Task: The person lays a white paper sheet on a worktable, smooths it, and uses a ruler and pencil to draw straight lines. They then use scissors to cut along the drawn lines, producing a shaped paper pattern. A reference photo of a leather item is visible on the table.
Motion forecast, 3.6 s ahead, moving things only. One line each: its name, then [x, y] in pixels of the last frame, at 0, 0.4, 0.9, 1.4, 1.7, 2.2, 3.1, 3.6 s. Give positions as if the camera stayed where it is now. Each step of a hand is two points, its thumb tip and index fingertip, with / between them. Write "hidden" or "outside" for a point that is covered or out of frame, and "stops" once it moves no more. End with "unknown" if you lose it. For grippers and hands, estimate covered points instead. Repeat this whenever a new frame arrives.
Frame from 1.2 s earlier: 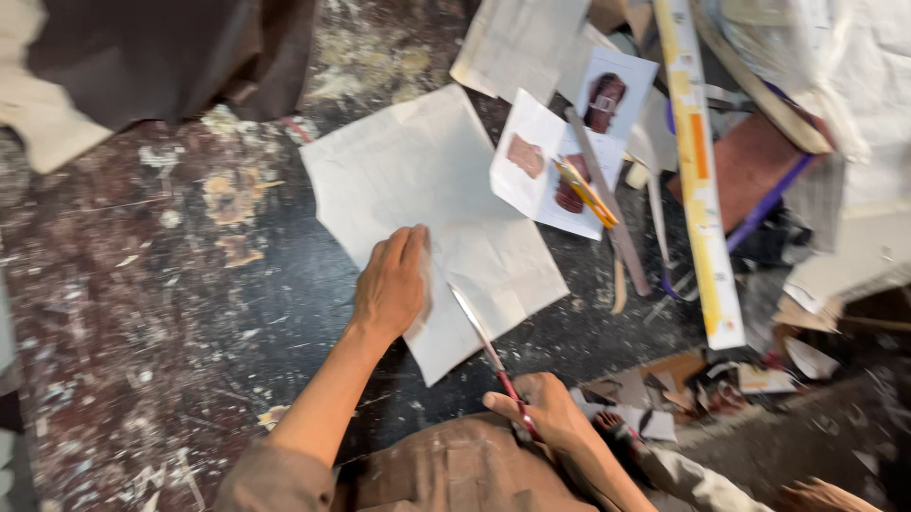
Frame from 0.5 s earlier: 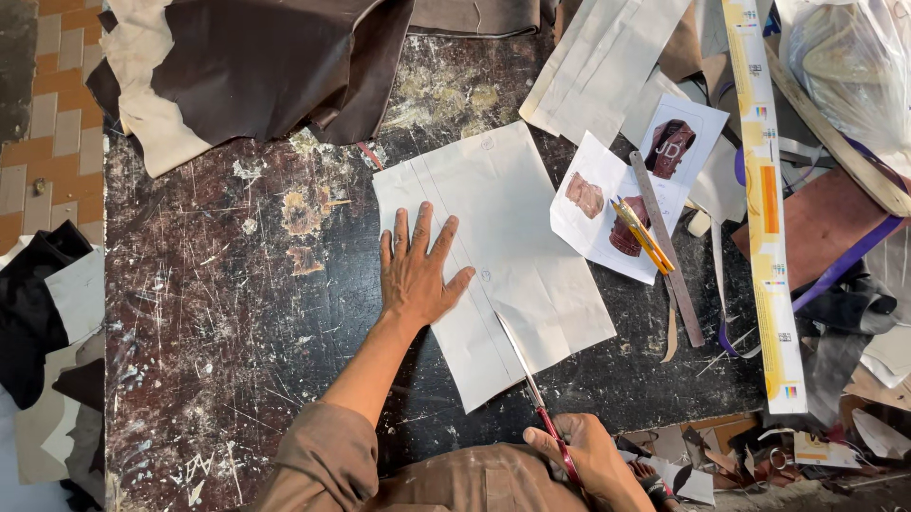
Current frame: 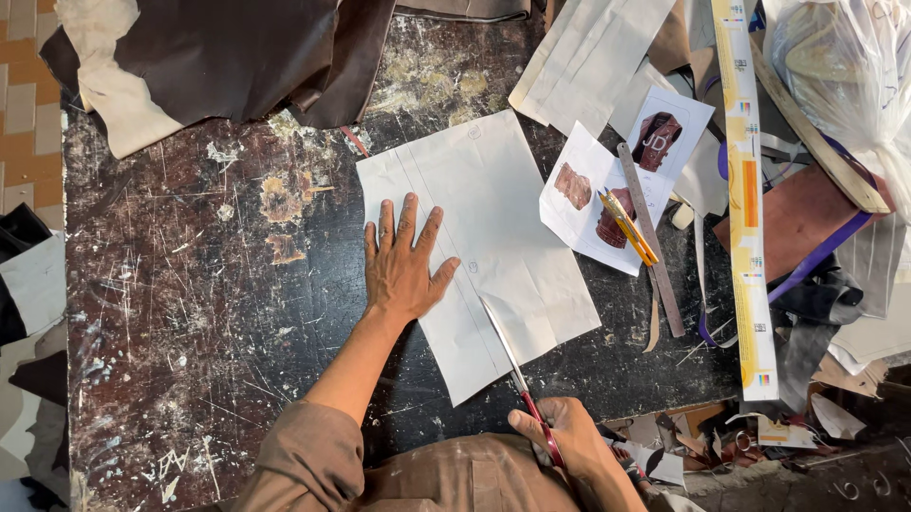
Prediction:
red-handled scissors: [521, 387] [518, 378] [510, 357] [498, 334] [487, 309] [473, 285] [456, 253] [448, 236]
left hand: [457, 261]/[438, 209] [455, 259]/[438, 210] [442, 254]/[437, 210] [438, 249]/[428, 207] [440, 248]/[423, 207] [439, 247]/[418, 205] [412, 209]/[398, 166] [411, 206]/[395, 164]
right hand: [511, 414]/[541, 439] [502, 403]/[535, 426] [491, 378]/[519, 401] [475, 348]/[500, 376] [473, 329]/[507, 358] [454, 304]/[494, 333] [438, 273]/[480, 299] [429, 255]/[468, 282]

